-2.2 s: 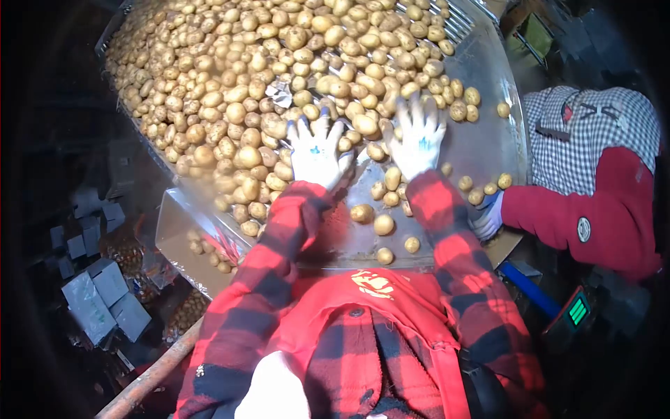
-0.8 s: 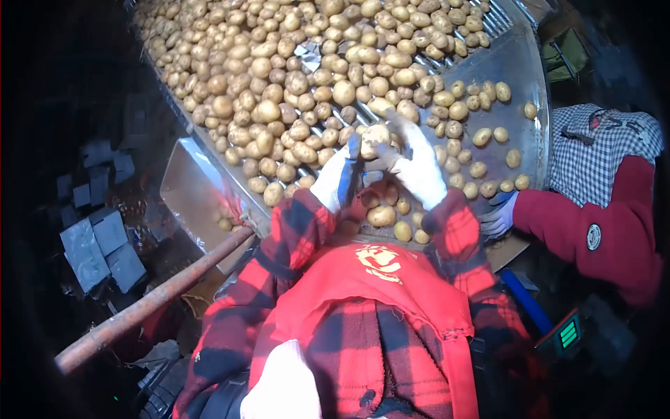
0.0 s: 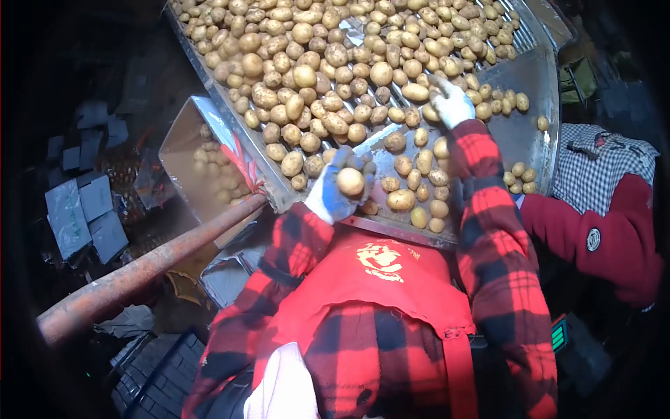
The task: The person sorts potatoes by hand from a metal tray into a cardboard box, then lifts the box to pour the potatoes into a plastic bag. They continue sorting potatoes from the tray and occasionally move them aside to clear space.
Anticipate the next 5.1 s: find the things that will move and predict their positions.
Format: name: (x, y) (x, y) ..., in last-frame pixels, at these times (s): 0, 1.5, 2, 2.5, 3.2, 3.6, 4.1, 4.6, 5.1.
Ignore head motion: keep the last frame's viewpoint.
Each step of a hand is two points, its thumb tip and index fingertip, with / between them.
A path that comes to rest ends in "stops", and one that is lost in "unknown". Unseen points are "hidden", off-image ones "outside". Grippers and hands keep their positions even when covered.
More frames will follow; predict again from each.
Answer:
handful of yellow potatoes: (350, 181) (328, 216) (213, 213) hidden hidden hidden hidden hidden hidden
handful of yellow potatoes: hidden hidden hidden hidden (344, 220) (322, 240) hidden hidden hidden
pair of yellow potatoes: hidden hidden hidden hidden hidden hidden hidden (324, 224) (339, 228)
left hand: (341, 150)/(359, 152) (310, 186)/(346, 186) (197, 222)/(211, 208) (282, 222)/(302, 215) (339, 192)/(355, 194) (316, 235)/(334, 207) (236, 222)/(251, 214) (320, 202)/(334, 203) (349, 206)/(361, 185)
right hand: (433, 93)/(432, 78) (416, 190)/(397, 163) (225, 252)/(224, 245) (341, 230)/(342, 206) (406, 208)/(406, 182) (345, 235)/(355, 218) (418, 213)/(425, 212) (355, 190)/(363, 167) (395, 163)/(395, 145)

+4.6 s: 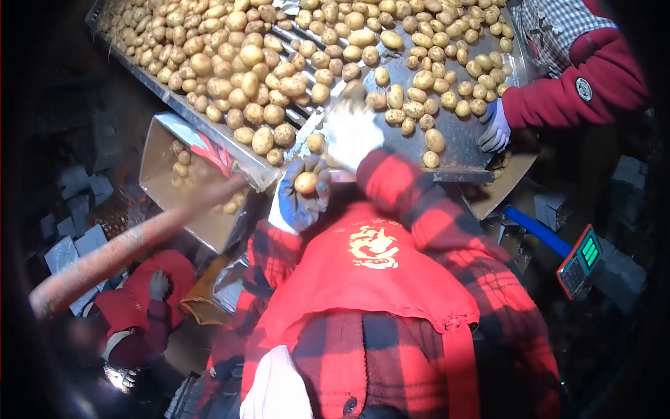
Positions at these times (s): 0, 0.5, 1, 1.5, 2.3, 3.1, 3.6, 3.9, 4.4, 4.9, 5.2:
pair of yellow potatoes: (306, 183) (323, 182) (325, 157) (302, 164) (320, 150) (306, 169) (291, 196) (252, 238) (239, 335) hidden hidden
left hand: (295, 162)/(310, 159) (325, 155)/(333, 134) (324, 135)/(334, 124) (295, 139)/(311, 128) (314, 127)/(329, 116) (292, 146)/(308, 132) (275, 177)/(291, 156) (228, 224)/(243, 202) (230, 336)/(222, 327) (212, 311)/(209, 313) (223, 269)/(223, 255)
right hand: (329, 143)/(330, 118) (360, 102)/(354, 86) (392, 136)/(391, 108) (449, 100)/(453, 77) (414, 79)/(427, 57) (339, 67)/(334, 53) (331, 67)/(330, 62) (348, 168)/(340, 143) (238, 308)/(230, 307) (286, 242)/(272, 228) (275, 210)/(275, 177)

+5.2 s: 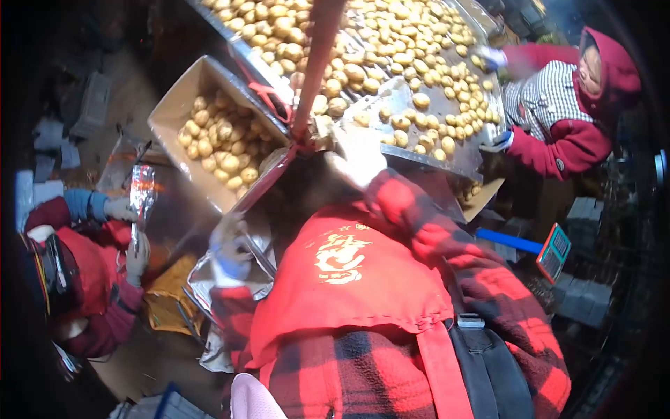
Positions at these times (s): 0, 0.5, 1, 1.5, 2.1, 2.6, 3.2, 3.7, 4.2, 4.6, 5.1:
round yellow potato: hidden hidden hidden hidden hidden hidden hidden (413, 94) (398, 103) (396, 112) (388, 132)
left hand: (231, 230)/(234, 215) (366, 128)/(368, 130) (373, 110)/(371, 104) (374, 112)/(371, 103) (377, 112)/(375, 90) (420, 150)/(422, 133) (411, 93)/(409, 87) (408, 78)/(414, 80) (394, 85)/(395, 88) (400, 101)/(398, 96) (389, 111)/(389, 111)
right hand: (329, 157)/(336, 129) (376, 133)/(371, 115) (420, 38)/(424, 28) (372, 63)/(378, 44) (386, 113)/(389, 94) (447, 127)/(449, 110) (417, 54)/(419, 43) (409, 34)/(399, 27) (430, 37)/(421, 31) (420, 70)/(410, 58) (442, 40)/(424, 41)

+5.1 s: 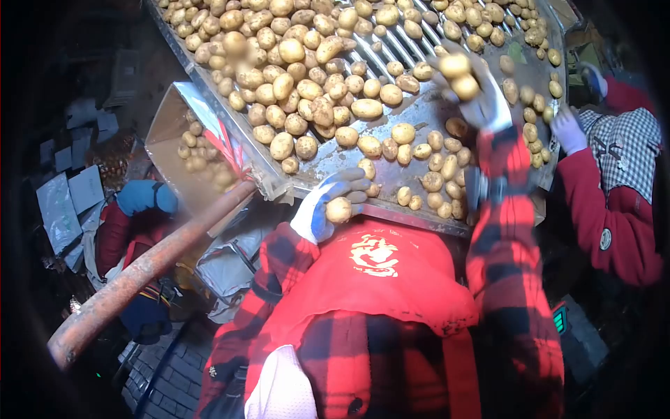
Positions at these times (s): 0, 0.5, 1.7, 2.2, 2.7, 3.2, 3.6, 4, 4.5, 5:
round yellow potato: (338, 211) hidden (295, 241) (235, 306) (213, 302) (218, 306) (222, 310) (226, 313) (185, 302) (183, 290)
handful of yellow potatoes: (459, 75) (438, 213) (335, 234) (218, 303) (161, 267) (167, 296) (143, 186) (125, 193) hidden hidden
left hand: (345, 183)/(358, 170) (364, 68)/(357, 64) (284, 211)/(307, 203) (212, 298)/(216, 282) (199, 300)/(197, 283) (188, 283)/(176, 273) (195, 311)/(193, 299) (215, 306)/(209, 297) (177, 303)/(168, 291) (173, 287)/(166, 276)
right hand: (472, 54)/(445, 47) (443, 216)/(423, 201) (333, 241)/(322, 222) (199, 301)/(213, 289) (140, 258)/(152, 260) (165, 299)/(175, 297) (130, 183)/(139, 186) (114, 193)/(116, 195) (168, 223)/(168, 222) (263, 249)/(265, 235)

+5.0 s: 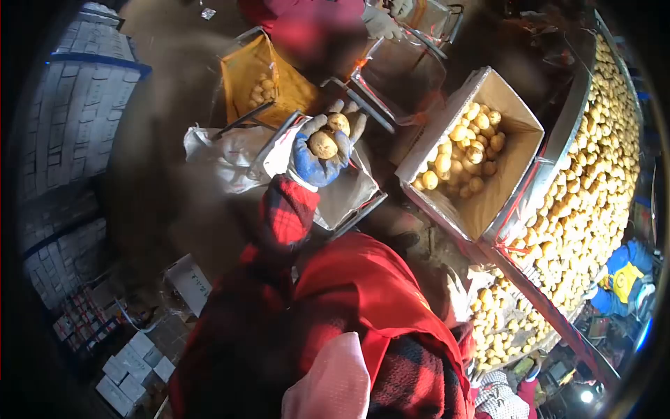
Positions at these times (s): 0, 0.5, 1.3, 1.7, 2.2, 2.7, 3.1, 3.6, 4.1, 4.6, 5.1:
round yellow potato: (323, 145) (424, 44) hidden hidden hidden hidden hidden hidden hidden hidden hidden
handful of brownish potatoes: hidden hidden hidden hidden hidden hidden (484, 308) (479, 294) (491, 333) (502, 325) (500, 327)
left hand: (323, 120)/(338, 101) (423, 19)/(445, 20) (281, 53)/(293, 64) (470, 264)/(468, 256) (488, 287)/(491, 282) (488, 283)/(492, 277) (496, 304)/(494, 303) (495, 289)/(489, 289) (502, 334)/(495, 328) (512, 322)/(507, 319) (515, 322)/(501, 322)
right hand: (446, 278)/(445, 265) (447, 298)/(448, 289) (471, 286)/(485, 278) (456, 317)/(474, 309) (507, 295)/(514, 288) (477, 326)/(486, 318) (492, 317)/(499, 312) (480, 345)/(488, 343) (515, 332)/(526, 336) (508, 336)/(515, 331) (496, 347)/(503, 345)

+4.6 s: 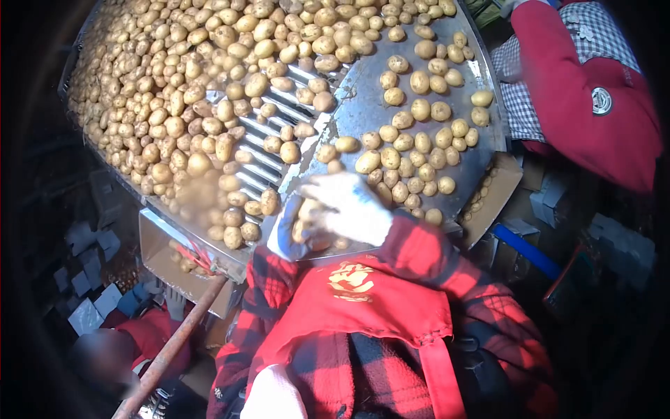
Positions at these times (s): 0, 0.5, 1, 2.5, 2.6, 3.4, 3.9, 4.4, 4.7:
handful of brownish potatoes: (305, 222) (307, 226) (312, 232) (276, 277) (278, 274) (266, 318) (206, 338) hidden hidden
handful of yellow potatoes: hidden hidden hidden (444, 107) (459, 95) (294, 314) hidden hidden hidden
left hand: (295, 204)/(312, 186) (290, 204)/(320, 195) (293, 214)/(325, 205) (253, 267)/(272, 249) (256, 264)/(274, 247) (244, 306)/(266, 293) (191, 341)/(190, 329) (171, 328)/(167, 325) (158, 318)/(156, 304)
right hand: (327, 196)/(316, 179) (405, 144)/(405, 120) (466, 106)/(469, 91) (431, 112)/(440, 96) (445, 83)/(445, 80) (278, 300)/(283, 307) (202, 314)/(186, 309) (309, 304)/(303, 295) (267, 299)/(258, 287)

